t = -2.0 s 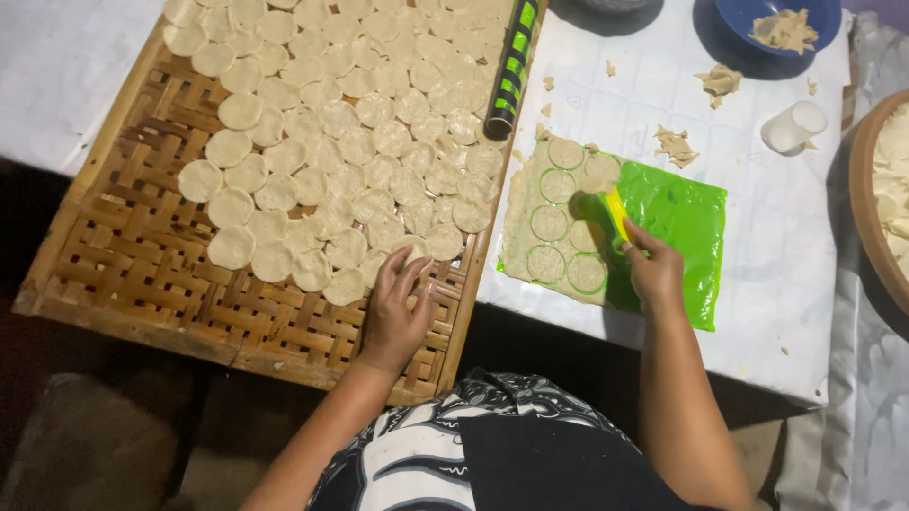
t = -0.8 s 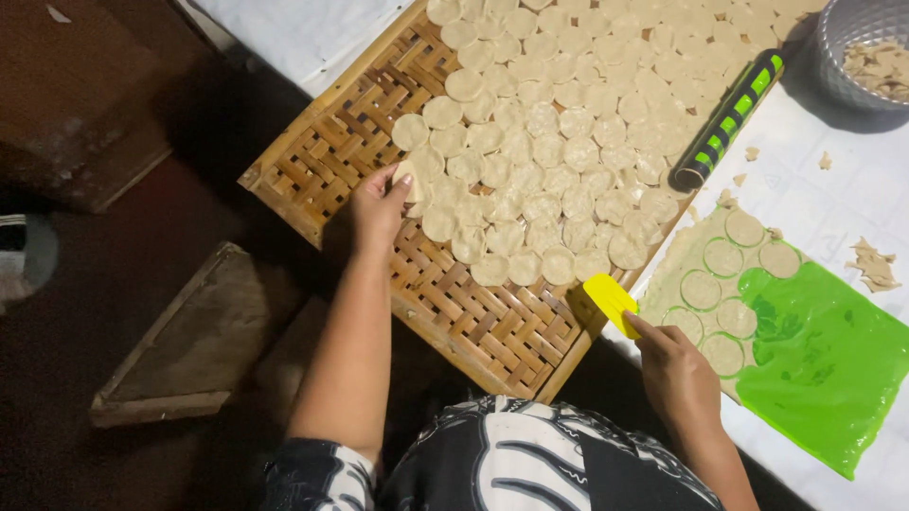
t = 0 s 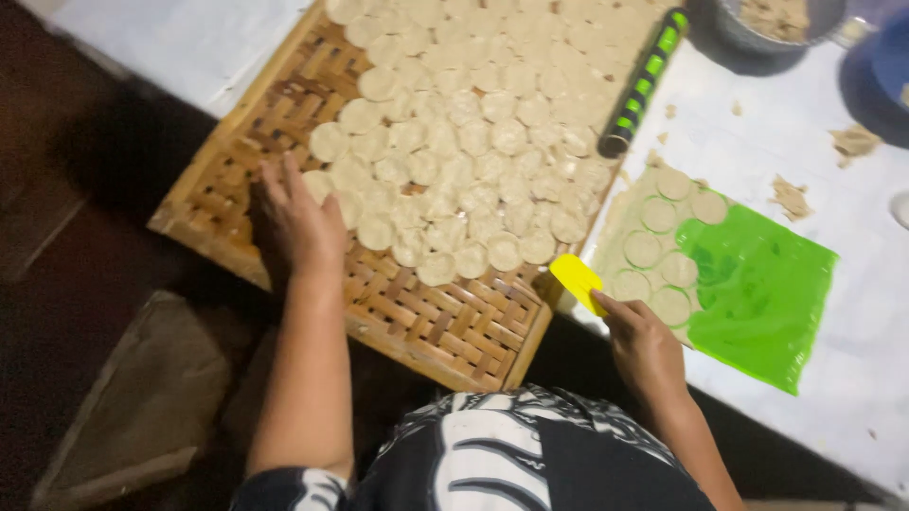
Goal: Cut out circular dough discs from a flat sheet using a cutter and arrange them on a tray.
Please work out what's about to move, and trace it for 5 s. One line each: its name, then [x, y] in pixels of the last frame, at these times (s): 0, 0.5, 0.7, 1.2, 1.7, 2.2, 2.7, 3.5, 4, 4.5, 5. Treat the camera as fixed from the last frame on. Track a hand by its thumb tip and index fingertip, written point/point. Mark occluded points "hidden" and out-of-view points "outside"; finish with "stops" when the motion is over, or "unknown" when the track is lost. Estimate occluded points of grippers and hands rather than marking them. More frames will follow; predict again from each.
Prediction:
yellow plastic scraper: [579, 281] [753, 314] [744, 335] [729, 327] [704, 357] [661, 341] [773, 250] [741, 309] [723, 313] [707, 304] [664, 277]
round dough disc: [677, 268] [677, 268] [677, 268] [677, 268] [677, 268] [677, 268] [677, 268] [677, 268] [677, 268] [683, 277] [634, 256]
left hand: [334, 197]/[285, 155] [527, 293]/[529, 251] [528, 297]/[535, 260] [525, 294]/[529, 259] [524, 294]/[530, 261] [523, 296]/[531, 262] [522, 298]/[529, 267] [524, 300]/[529, 265] [520, 301]/[526, 267] [523, 303]/[528, 269] [567, 252]/[590, 268]
right hand: [606, 323]/[595, 296] [780, 353]/[763, 331] [785, 373]/[762, 354] [754, 371]/[752, 344] [736, 385]/[721, 365] [700, 376]/[676, 345] [774, 284]/[780, 260] [765, 345]/[764, 320] [762, 346]/[741, 329] [736, 348]/[725, 318] [694, 323]/[692, 291]

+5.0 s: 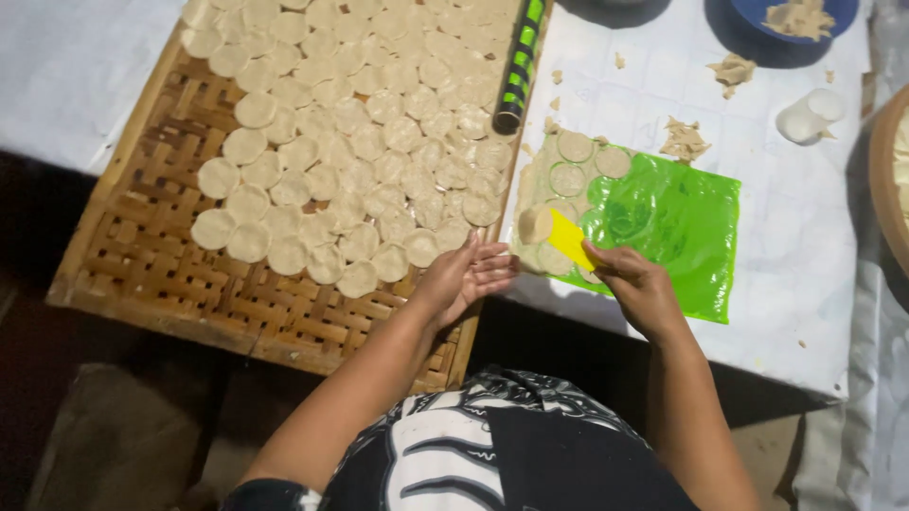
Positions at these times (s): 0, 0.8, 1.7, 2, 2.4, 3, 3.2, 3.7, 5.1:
yellow plastic scraper: [567, 237] [488, 260] [571, 254] [640, 275] [624, 290] [597, 271] [580, 281] [558, 270] [632, 191]
round dough disc: [535, 224] [236, 148] [197, 124] stops
round dough disc: [555, 260] [555, 260] [555, 260] [555, 260] [555, 260] [573, 254] [550, 269] [483, 284] [450, 279]
left hand: [472, 235]/[501, 244] [227, 150]/[223, 145] [220, 136]/[157, 108] [369, 190]/[334, 145] [471, 259]/[462, 216] [499, 259]/[500, 243] [512, 257]/[535, 272] [479, 279]/[475, 268] [531, 250]/[513, 225]
right hand: [603, 274]/[593, 244] [522, 282]/[507, 265] [601, 288]/[591, 264] [675, 304]/[662, 285] [668, 316]/[645, 296] [636, 299]/[622, 269] [625, 301]/[599, 278] [597, 287]/[578, 273] [665, 211]/[643, 200]

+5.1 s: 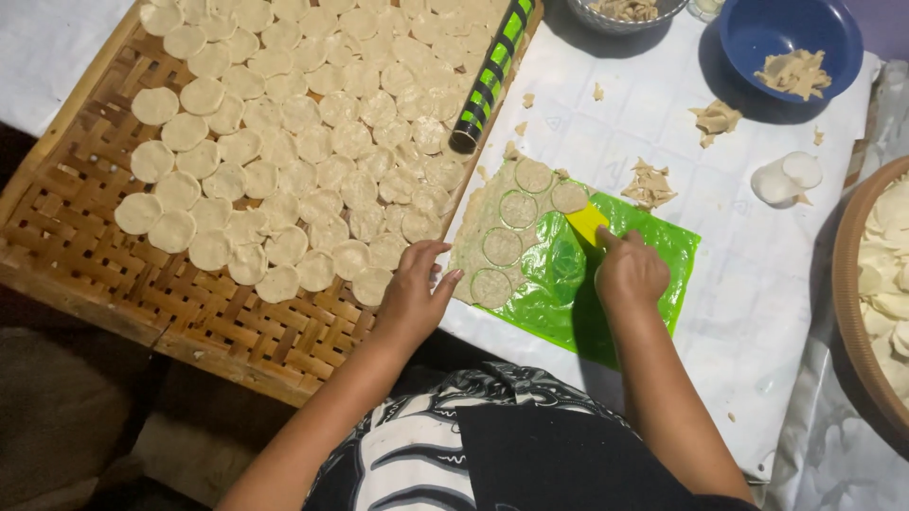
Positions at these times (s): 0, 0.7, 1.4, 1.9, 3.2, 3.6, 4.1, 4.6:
yellow plastic scraper: [588, 223] [507, 247] [500, 230] [501, 226] [572, 228] [567, 253] [577, 282] [569, 266]
round dough disc: [570, 197] [478, 235] [162, 87] [171, 92] [169, 67] stops
left hand: [457, 271]/[445, 243] [476, 230]/[470, 229] [151, 86]/[145, 80] [153, 87]/[148, 79] [464, 271]/[455, 231] [461, 276]/[452, 237] [459, 285]/[452, 251] [451, 289]/[445, 263]
right hand: [618, 248]/[598, 233] [547, 274]/[519, 251] [535, 261]/[520, 235] [535, 255]/[518, 231] [593, 264]/[591, 239] [604, 281]/[584, 262] [612, 307]/[591, 285] [593, 296]/[584, 270]

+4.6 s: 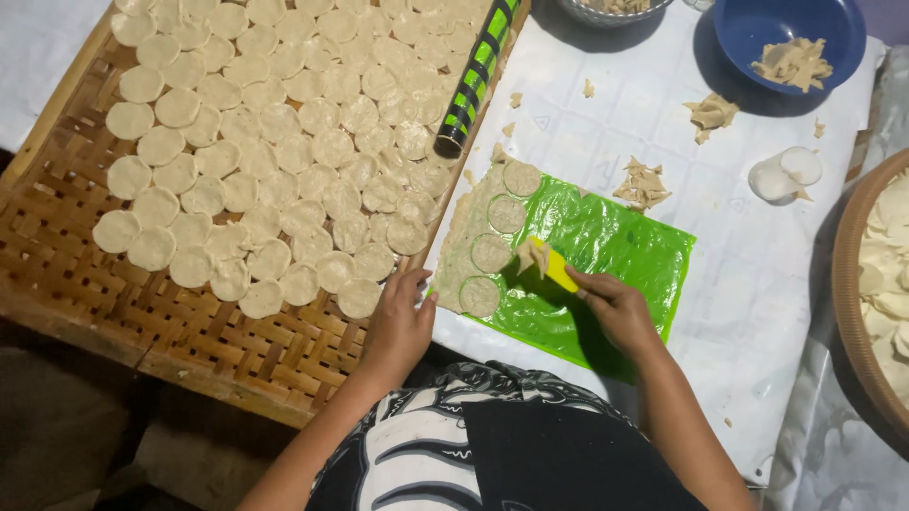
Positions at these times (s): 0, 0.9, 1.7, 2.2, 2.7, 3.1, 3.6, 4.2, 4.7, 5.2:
yellow plastic scraper: [555, 267] [641, 223] [615, 194] [728, 157] [629, 183] [621, 173] [539, 219] [469, 245] [489, 235] [605, 228]
green plastic sheet: [571, 273] [553, 276] [548, 266] [615, 219] [639, 223] stops
round dough disc: [506, 214] [506, 214] [506, 214] [506, 214] [506, 214] [600, 151] [501, 213] [376, 265] [335, 300] [330, 310]
left hand: [435, 294]/[428, 269] [422, 319]/[439, 314] [457, 317]/[463, 306] [507, 254]/[508, 243] [523, 255]/[528, 253] [511, 253]/[516, 248] [460, 217]/[492, 231] [384, 259]/[379, 252] [319, 298]/[316, 292] [313, 299]/[287, 275]
right hand: [580, 296]/[570, 270] [668, 251]/[661, 230] [630, 223]/[637, 219] [728, 182]/[722, 176] [667, 209]/[650, 193] [664, 202]/[638, 185] [592, 239]/[562, 216] [519, 265]/[489, 252] [530, 259]/[511, 243] [647, 257]/[625, 239]

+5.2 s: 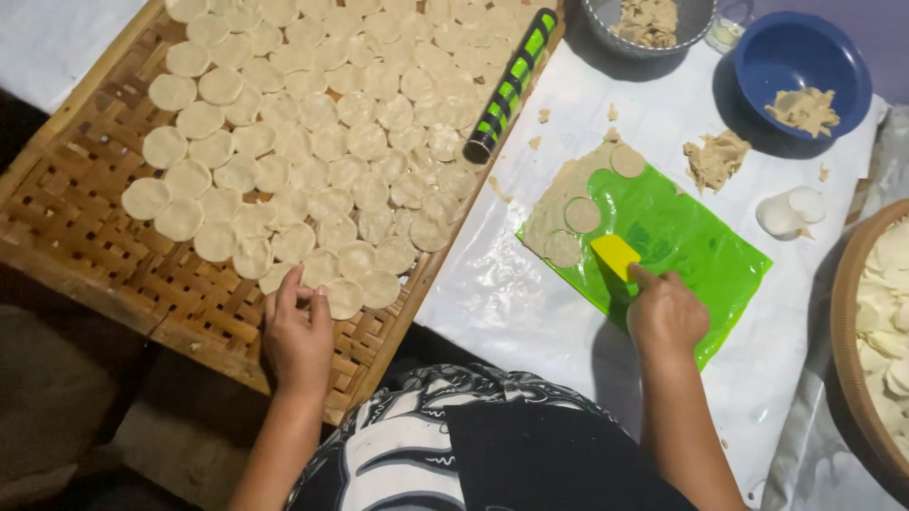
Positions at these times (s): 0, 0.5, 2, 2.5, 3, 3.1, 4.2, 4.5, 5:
yellow plastic scraper: [616, 257] [608, 247] [469, 272] [474, 262] [632, 230] [632, 227] [447, 228] [432, 224] [456, 233]
round dough disc: [582, 214] [591, 219] [175, 144] [157, 133] [131, 127] stops
round dough disc: [626, 160] [626, 160] [626, 160] [626, 160] [626, 160] [626, 160] [420, 224] [307, 196] [128, 182]
left hand: [323, 292]/[301, 265] [389, 279]/[383, 256] [168, 142]/[167, 138] [154, 142]/[111, 117] [294, 199]/[262, 164] [314, 211]/[284, 176] [409, 221]/[414, 220] [295, 197]/[293, 190] [109, 176]/[110, 173]
right hand: [655, 290]/[634, 270] [634, 277]/[620, 259] [510, 293]/[491, 277] [516, 290]/[499, 272] [656, 262]/[646, 245] [656, 261]/[644, 240] [493, 255]/[461, 237] [478, 251]/[453, 234] [497, 262]/[478, 243]

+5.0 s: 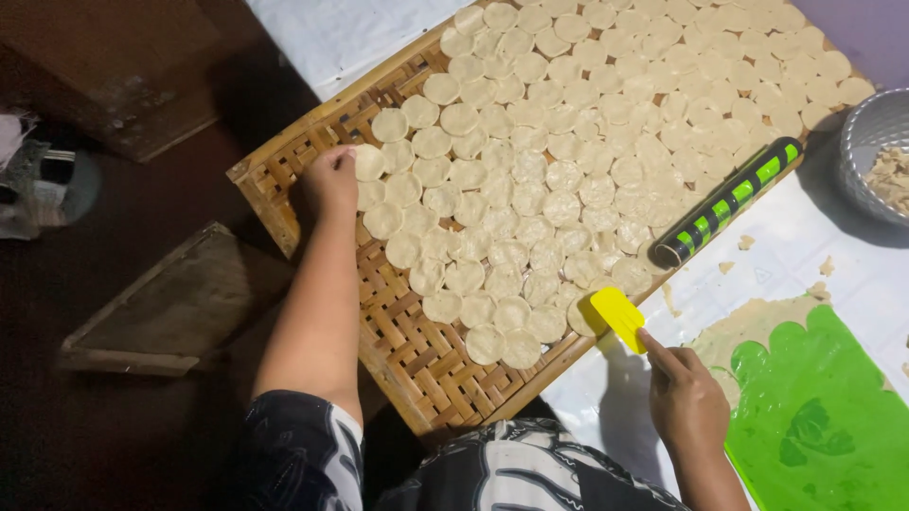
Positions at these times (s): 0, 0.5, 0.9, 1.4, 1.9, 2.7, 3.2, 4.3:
yellow plastic scraper: [621, 318] [691, 338] [776, 436] [737, 428] [692, 391] [645, 355] [638, 362] [747, 338]
round dough disc: [721, 389] [721, 389] [721, 389] [721, 389] [666, 362] [423, 149] [390, 97] [467, 106]
left hand: [353, 151]/[352, 148] [407, 178]/[383, 148] [558, 293]/[555, 257] [602, 339]/[607, 302] [615, 337]/[620, 344] [427, 155]/[424, 143] [377, 93]/[372, 88] [692, 384]/[691, 336]
right hand: [653, 365]/[640, 338] [712, 393]/[710, 363] [814, 491]/[803, 463] [779, 476]/[756, 454] [737, 452]/[719, 412] [682, 405]/[666, 375] [673, 407]/[660, 381] [772, 376]/[763, 349]

